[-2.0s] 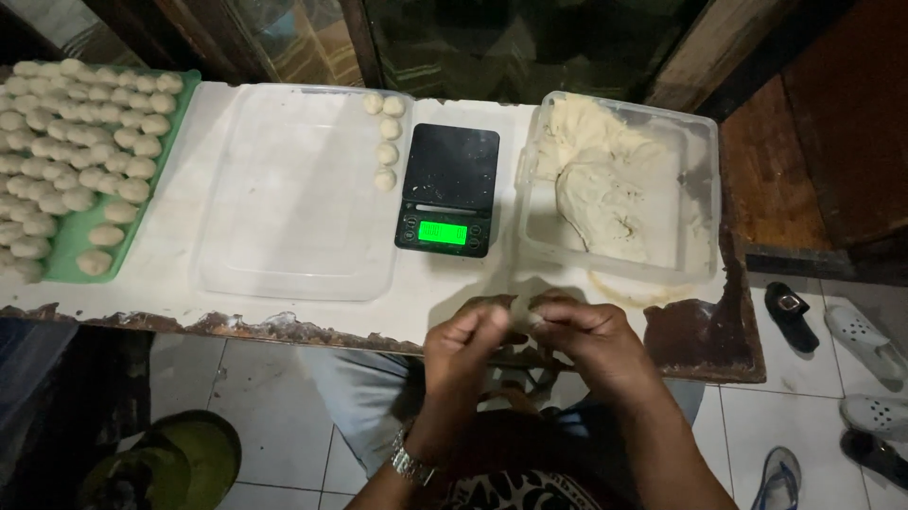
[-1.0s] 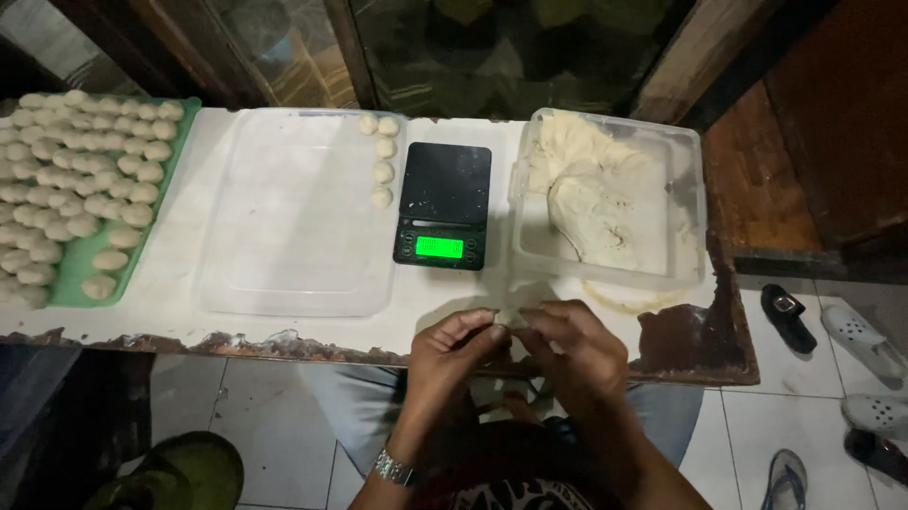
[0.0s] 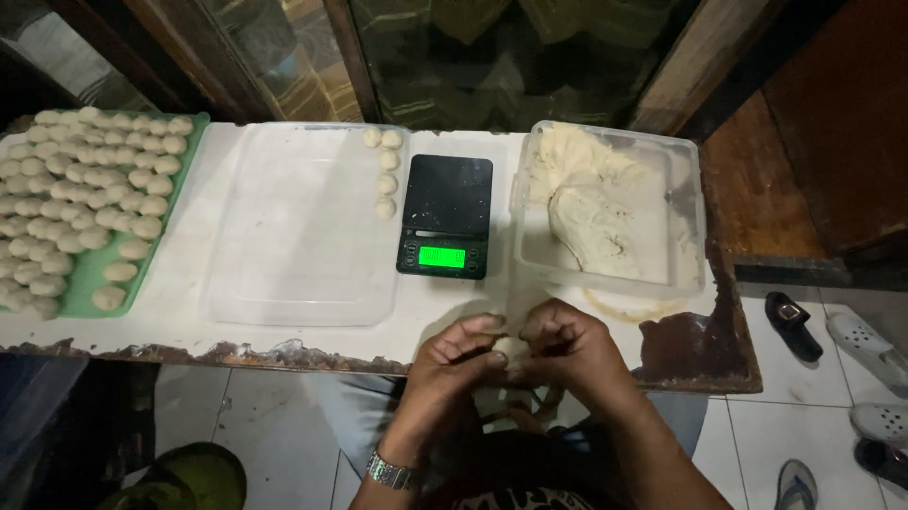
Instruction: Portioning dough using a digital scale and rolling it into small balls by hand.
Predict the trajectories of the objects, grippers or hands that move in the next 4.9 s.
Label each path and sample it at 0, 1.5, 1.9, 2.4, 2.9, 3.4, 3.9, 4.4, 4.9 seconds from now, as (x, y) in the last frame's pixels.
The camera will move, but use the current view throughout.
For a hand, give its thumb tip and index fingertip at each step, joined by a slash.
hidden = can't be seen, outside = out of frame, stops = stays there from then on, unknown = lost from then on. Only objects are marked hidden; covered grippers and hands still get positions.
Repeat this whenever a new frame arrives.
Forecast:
small dough ball: (509, 348) (482, 341) (476, 331) (491, 336) (496, 343) (482, 328) (467, 324) (465, 347) (462, 350)
left hand: (503, 358)/(503, 331) (478, 347)/(487, 318) (487, 350)/(476, 316) (485, 339)/(486, 314) (500, 362)/(501, 328) (483, 334)/(489, 315) (466, 332)/(467, 308) (456, 302)/(489, 289) (443, 319)/(477, 267)
right hand: (514, 365)/(532, 343) (502, 362)/(500, 344) (495, 340)/(501, 333) (513, 336)/(511, 321) (512, 350)/(521, 337) (501, 339)/(504, 322) (508, 339)/(504, 339) (473, 376)/(471, 356) (447, 379)/(417, 325)

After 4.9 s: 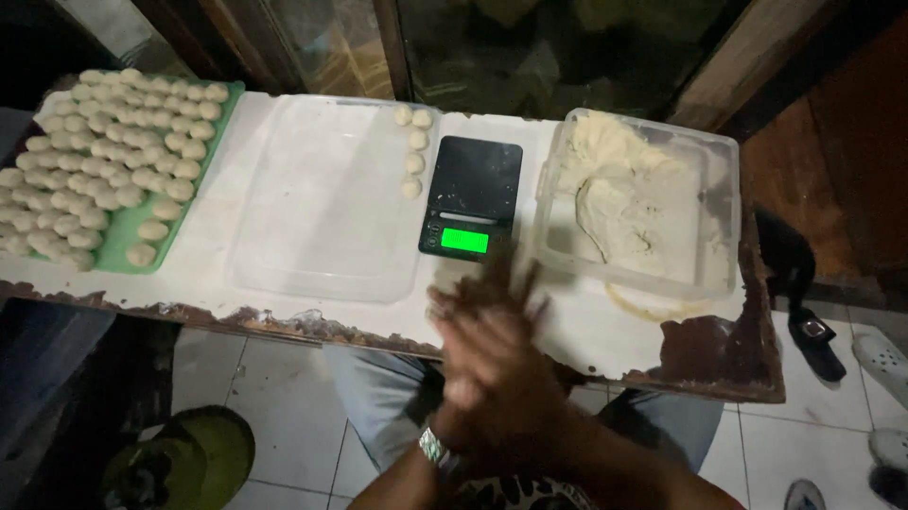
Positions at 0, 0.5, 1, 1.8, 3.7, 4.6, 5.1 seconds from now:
small dough ball: (491, 332) (491, 333) (490, 333) (517, 344) (391, 108) stops
left hand: (468, 304)/(505, 255) (432, 297)/(470, 248) (466, 282)/(486, 255) (529, 352)/(528, 316) (612, 273)/(627, 259) (649, 259)/(637, 200) (633, 240)/(623, 230)
right hand: (468, 363)/(441, 308) (444, 361)/(438, 298) (484, 305)/(476, 229) (531, 331)/(524, 301) (663, 257)/(682, 226) (651, 227)/(661, 212) (660, 216)/(667, 200)

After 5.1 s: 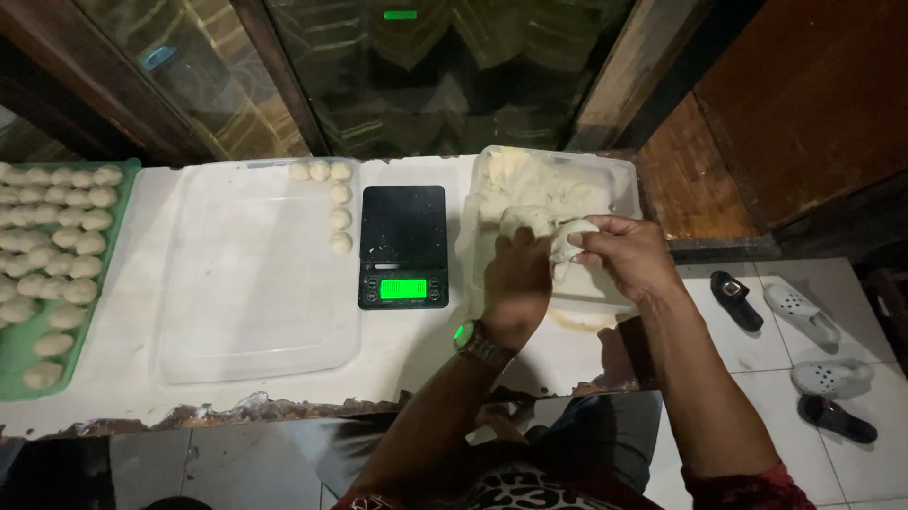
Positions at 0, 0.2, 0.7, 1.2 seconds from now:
left hand: (556, 266)/(545, 257) (547, 265)/(536, 266) (549, 264)/(539, 240) (562, 265)/(563, 239)
right hand: (575, 238)/(579, 222) (581, 238)/(588, 221) (587, 250)/(597, 221) (586, 268)/(579, 230)

